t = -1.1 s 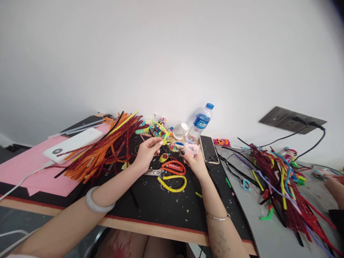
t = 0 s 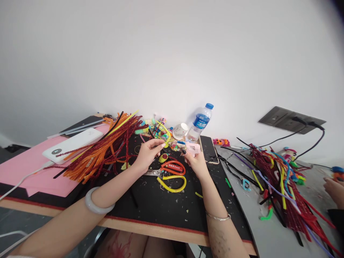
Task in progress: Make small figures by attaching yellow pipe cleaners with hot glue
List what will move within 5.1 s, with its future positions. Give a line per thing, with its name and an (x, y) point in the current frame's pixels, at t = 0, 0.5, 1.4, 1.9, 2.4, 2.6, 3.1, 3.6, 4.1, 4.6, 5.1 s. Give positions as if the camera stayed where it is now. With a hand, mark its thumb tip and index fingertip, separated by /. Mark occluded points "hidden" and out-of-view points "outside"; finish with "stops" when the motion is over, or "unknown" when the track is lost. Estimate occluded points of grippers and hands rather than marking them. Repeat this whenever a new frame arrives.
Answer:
yellow pipe cleaner with coiled end: (169, 135) (167, 135) (165, 134) (164, 134) (165, 134) (167, 135) (173, 139) (186, 151) (184, 154) (178, 156) (178, 156)
pink hot glue gun: (191, 147) (191, 147) (187, 148) (187, 149) (190, 148) (191, 147) (182, 152) (186, 153) stops
left hand: (166, 145)/(165, 143) (165, 144)/(164, 142) (163, 143)/(162, 140) (162, 143)/(161, 140) (164, 144)/(163, 142) (164, 145)/(164, 143) (168, 148)/(168, 146) (173, 158)/(174, 154) (171, 152)/(169, 148) (168, 148)/(167, 145) (167, 148)/(166, 144)
right hand: (183, 152)/(185, 156) (184, 152)/(186, 157) (181, 154)/(183, 159) (181, 154)/(182, 158) (183, 152)/(184, 155) (184, 151)/(184, 153) (188, 157)/(187, 146) (182, 150)/(184, 155) (181, 151)/(182, 156) (178, 154)/(178, 160) (179, 153)/(177, 161)

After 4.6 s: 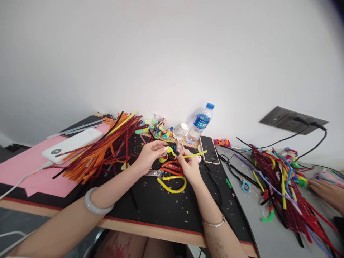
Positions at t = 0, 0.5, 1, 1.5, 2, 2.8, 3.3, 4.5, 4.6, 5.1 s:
right hand: (178, 154)/(178, 160) (179, 153)/(177, 161) (175, 157)/(173, 165) (172, 157)/(170, 164) (171, 157)/(168, 163) (172, 157)/(169, 161) (172, 157)/(168, 161) (173, 154)/(169, 161) (173, 154)/(169, 161) (173, 153)/(171, 156)

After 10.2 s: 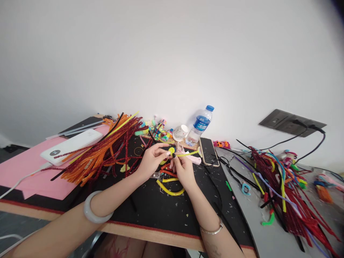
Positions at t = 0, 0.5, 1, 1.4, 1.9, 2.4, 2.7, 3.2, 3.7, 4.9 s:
yellow pipe cleaner with coiled end: (178, 156) (182, 153) (180, 152) (180, 150) (179, 149) (179, 149) (179, 149) (174, 143) (172, 140) (167, 137)
left hand: (170, 153)/(169, 146) (172, 156)/(172, 147) (172, 156)/(172, 147) (174, 158)/(173, 152) (173, 158)/(172, 151) (173, 158)/(172, 153) (174, 161)/(174, 155) (171, 155)/(170, 150) (168, 152)/(168, 147) (165, 149)/(164, 143)
right hand: (174, 155)/(172, 163) (180, 153)/(178, 159) (177, 155)/(176, 160) (179, 154)/(177, 160) (178, 154)/(177, 161) (178, 154)/(177, 161) (180, 153)/(180, 161) (189, 156)/(188, 150) (188, 156)/(189, 147) (183, 156)/(184, 159)

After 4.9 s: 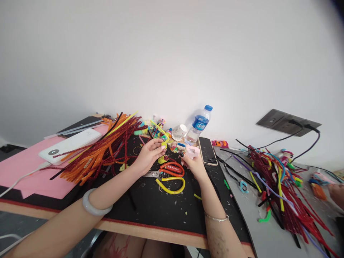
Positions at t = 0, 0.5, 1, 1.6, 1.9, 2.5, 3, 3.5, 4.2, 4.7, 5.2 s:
yellow pipe cleaner with coiled end: (166, 136) (164, 135) (165, 135) (179, 151) (181, 153) (178, 155) (177, 157) (177, 157) (174, 158) stops
pink hot glue gun: (190, 150) (188, 151) (185, 150) (184, 154) stops
left hand: (165, 148)/(163, 142) (163, 146)/(161, 141) (164, 146)/(161, 142) (174, 161)/(174, 157) (172, 158)/(172, 154) (170, 154)/(170, 150) (170, 153)/(169, 149) (170, 152)/(169, 148) (169, 151)/(168, 147) stops
right hand: (182, 155)/(183, 158) (180, 156)/(183, 160) (184, 156)/(182, 148) (180, 155)/(179, 155) (181, 154)/(184, 159) (178, 155)/(177, 160) (177, 157)/(176, 163) (178, 157)/(178, 163) (174, 158)/(173, 163) (173, 158)/(170, 162) (173, 158)/(170, 162)

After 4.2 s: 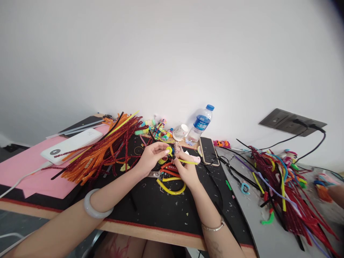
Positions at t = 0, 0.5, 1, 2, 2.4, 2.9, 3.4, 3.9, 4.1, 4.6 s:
right hand: (176, 158)/(174, 164) (174, 158)/(171, 163) (174, 158)/(171, 163) (173, 158)/(169, 160) stops

